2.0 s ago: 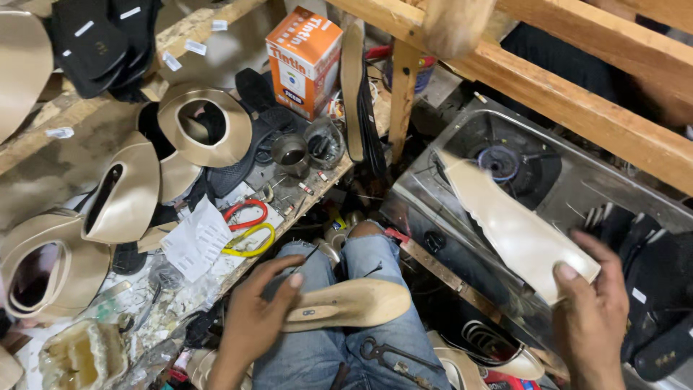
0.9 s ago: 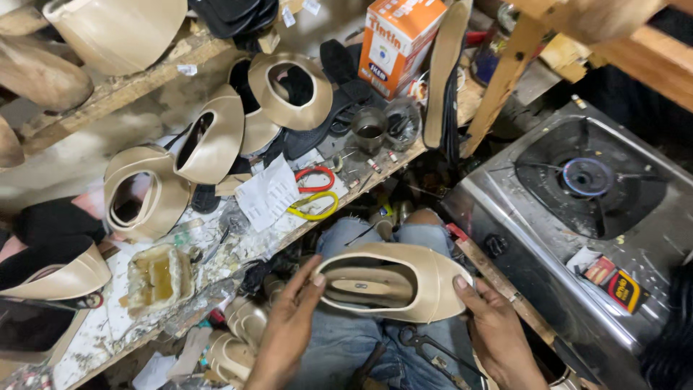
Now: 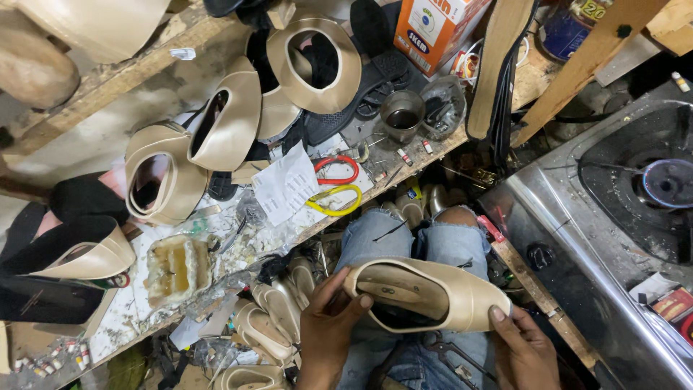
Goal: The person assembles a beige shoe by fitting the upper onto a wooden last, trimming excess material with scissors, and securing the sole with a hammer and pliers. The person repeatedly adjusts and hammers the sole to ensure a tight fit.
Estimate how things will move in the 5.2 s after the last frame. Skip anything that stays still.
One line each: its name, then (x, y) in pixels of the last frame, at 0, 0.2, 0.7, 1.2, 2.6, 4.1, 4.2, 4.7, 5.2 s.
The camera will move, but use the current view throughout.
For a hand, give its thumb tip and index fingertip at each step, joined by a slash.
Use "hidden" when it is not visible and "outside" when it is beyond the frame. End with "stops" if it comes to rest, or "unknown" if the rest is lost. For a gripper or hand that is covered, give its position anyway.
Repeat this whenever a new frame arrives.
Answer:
beige shoe upper: (433, 296) (431, 294) (428, 292) (424, 295) (357, 241) (398, 299) (391, 292) (379, 255) (362, 252)
wooden shoe last with insole: (412, 292) (412, 292) (411, 296) (410, 300) (361, 244) (383, 276) (376, 269) (378, 268) (360, 279)
dark metal pliers: (452, 354) (452, 354) (452, 354) (452, 354) (439, 333) (495, 334) (476, 309) (416, 255) (384, 251)
left hand: (366, 301)/(349, 271) (359, 290)/(351, 271) (355, 297)/(346, 270) (355, 295)/(346, 278) (353, 235)/(343, 195) (446, 343)/(461, 303) (439, 324)/(444, 279) (391, 265)/(395, 233) (350, 243)/(368, 214)
right hand: (499, 313)/(495, 304) (503, 307)/(499, 303) (501, 304)/(497, 302) (499, 305)/(498, 304) (432, 323)/(435, 308) (495, 366)/(532, 381) (476, 345)/(504, 343) (431, 287)/(444, 275) (398, 273)/(406, 267)

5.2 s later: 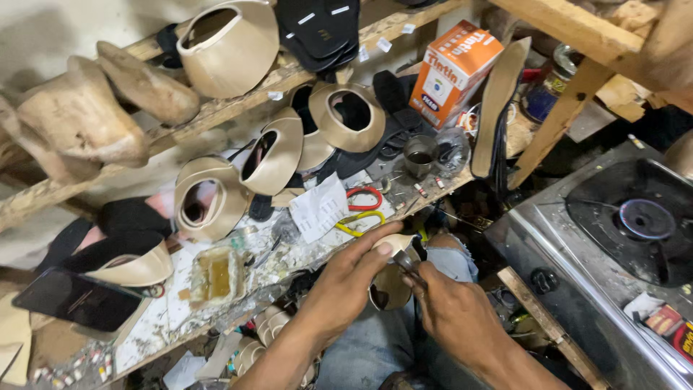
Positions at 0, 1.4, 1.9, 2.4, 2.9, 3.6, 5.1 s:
beige shoe upper: (392, 260) (432, 277) (428, 285) (378, 265) (375, 288) (426, 305) (400, 284)
wooden shoe last with insole: (390, 284) (435, 282) (431, 291) (381, 260) (377, 284) (425, 299) (400, 282)
dark metal pliers: (407, 264) outside stops
cobbler's hammer with black grip: hidden (541, 320) (524, 298) outside stops
left hand: (383, 250)/(396, 229) (441, 243)/(435, 222) (435, 259)/(435, 235) (333, 226)/(339, 215) (320, 260)/(324, 237) (346, 249)/(358, 221) (429, 335)/(441, 323)
right hand: (418, 289)/(425, 283) (522, 322)/(505, 323) (476, 291)/(467, 286) (439, 362)/(462, 316) (429, 323)/(431, 295) (456, 344)/(447, 296) (445, 270)/(443, 243)

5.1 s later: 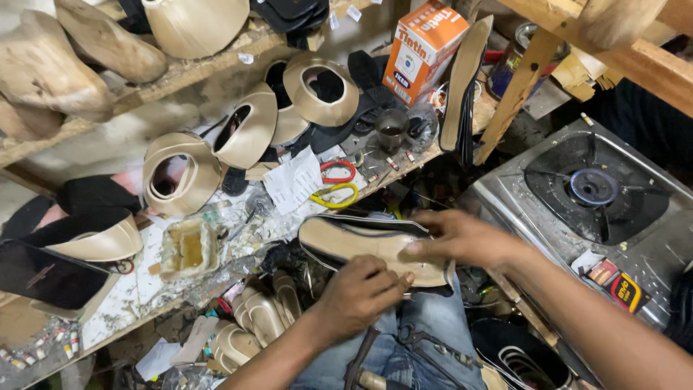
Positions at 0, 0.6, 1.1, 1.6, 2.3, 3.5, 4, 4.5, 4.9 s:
beige shoe upper: (374, 251) (367, 258) (367, 251) (362, 249) (361, 255) (376, 247) (363, 241) (372, 242) (375, 241)
wooden shoe last with insole: (374, 249) (375, 271) (381, 253) (375, 252) (372, 266) (393, 259) (379, 243) (386, 247) (392, 246)
dark metal pliers: (429, 347) (423, 311) (420, 289) (381, 251) (390, 257) (382, 282) (359, 281) (389, 287) (377, 281)
left hand: (400, 294)/(411, 281) (370, 272)/(370, 236) (368, 267)/(352, 233) (369, 263)/(352, 223) (364, 264)/(353, 226) (359, 295)/(353, 261) (343, 278)/(334, 249) (351, 270)/(343, 249) (354, 276)/(344, 247)
right hand: (416, 238)/(415, 214) (413, 289)/(414, 260) (409, 309)/(409, 298) (400, 264)/(394, 256) (396, 272)/(396, 263) (398, 308)/(398, 300) (381, 296)/(374, 272) (406, 298)/(397, 283) (399, 298)/(391, 280)

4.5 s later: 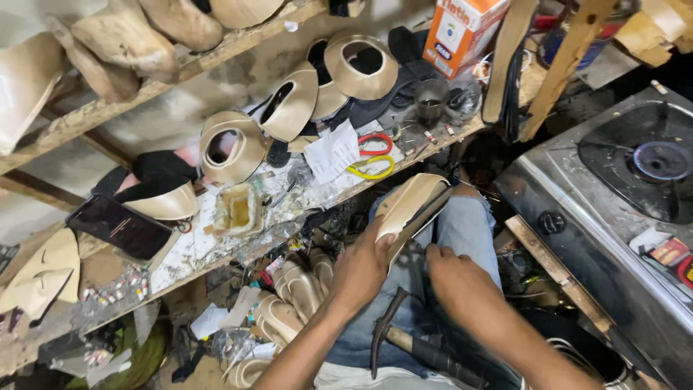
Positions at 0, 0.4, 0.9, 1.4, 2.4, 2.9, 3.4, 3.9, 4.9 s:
beige shoe upper: (406, 214) (410, 215) (399, 218) (396, 218) (479, 220) (687, 183) outside (478, 213) (459, 244)
wooden shoe last with insole: (420, 220) (427, 220) (410, 227) (412, 221) (482, 240) (692, 187) outside (474, 216) (457, 245)
dark metal pliers: (420, 248) (401, 240) (403, 242) (398, 263) hidden hidden hidden hidden (484, 182)
left hand: (385, 240)/(377, 222) (387, 247)/(378, 220) (391, 224)/(390, 208) (380, 249)/(379, 208) (451, 211)/(467, 210) (465, 217)/(473, 211) (461, 215)/(469, 211) (469, 175)/(468, 156) (465, 198)/(477, 189)
right hand: (439, 272)/(431, 257) (433, 271)/(425, 253) (418, 254)/(408, 234) (409, 274)/(418, 269) (469, 228)/(504, 199) outside outside (496, 266)/(481, 265) (486, 199)/(494, 183)

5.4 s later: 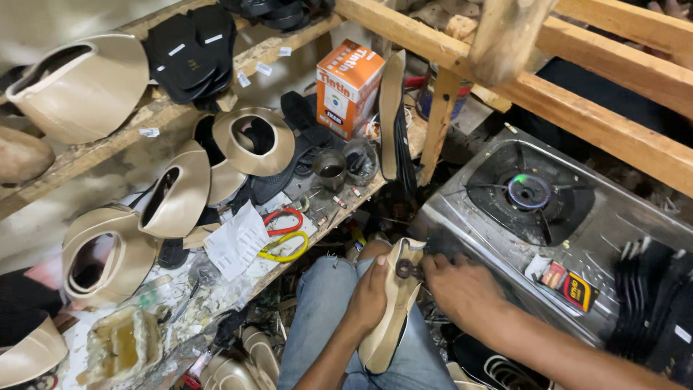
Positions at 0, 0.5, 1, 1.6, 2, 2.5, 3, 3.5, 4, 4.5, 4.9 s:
beige shoe upper: (392, 305) (384, 310) (385, 315) (386, 324) (376, 322) (378, 327) (386, 336) (390, 340) (377, 340) (410, 321) (377, 352)
wooden shoe last with insole: (390, 308) (383, 314) (385, 320) (386, 327) (377, 327) (379, 331) (388, 339) (390, 344) (377, 345) (376, 353) (376, 360)
dark metal pliers: (409, 270) (396, 274) (390, 270) (400, 267) (385, 284) (389, 278) (393, 274) (406, 286) (398, 290) (425, 328) (402, 329)
left hand: (381, 255)/(397, 252) (381, 263)/(390, 260) (385, 273)/(383, 257) (389, 276)/(388, 266) (372, 265)/(390, 269) (374, 269)/(390, 267) (382, 280)/(389, 264) (392, 286)/(401, 269) (391, 272)/(406, 284) (408, 306)/(416, 292) (389, 303)/(404, 298)
right hand: (436, 282)/(428, 255) (421, 286)/(414, 271) (425, 294)/(424, 289) (425, 291)/(424, 285) (409, 299)/(408, 291) (409, 299)/(409, 293) (418, 292)/(420, 289) (428, 305)/(427, 294) (415, 320)/(414, 302) (420, 328)/(424, 348) (403, 347)/(409, 349)

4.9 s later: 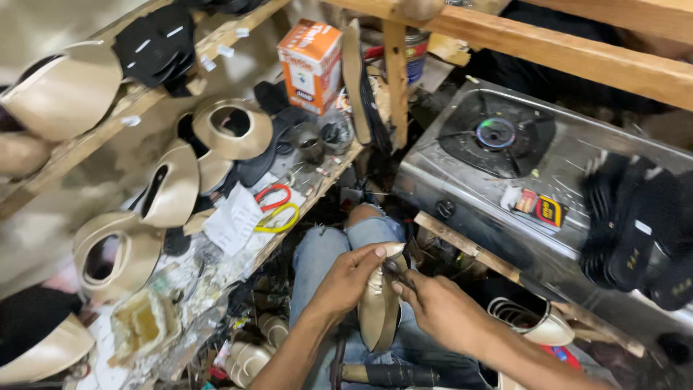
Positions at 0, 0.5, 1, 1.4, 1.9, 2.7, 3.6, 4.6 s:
beige shoe upper: (378, 298) (335, 252) (354, 269) (314, 262) (328, 259) (317, 259) (312, 266) (305, 267)
wooden shoe last with insole: (378, 304) (343, 264) (304, 273) (323, 275) (335, 273) (328, 273) (318, 274) (320, 275)
dark metal pliers: (398, 275) (381, 251) (407, 244) (351, 257) (354, 265) (341, 251) (324, 252) (328, 257)
left hand: (381, 251)/(396, 247) (319, 236)/(323, 221) (376, 268)/(358, 242) (310, 263)/(305, 237) (324, 254)/(329, 235) (318, 256)/(320, 229) (302, 251)/(316, 233) (302, 259)/(307, 237)
right hand: (401, 289)/(408, 291) (369, 261)/(358, 265) (382, 256)/(379, 258) (355, 279)/(356, 263) (374, 276)/(370, 260) (368, 269)/(364, 253) (350, 277)/(352, 265) (351, 273)/(344, 265)

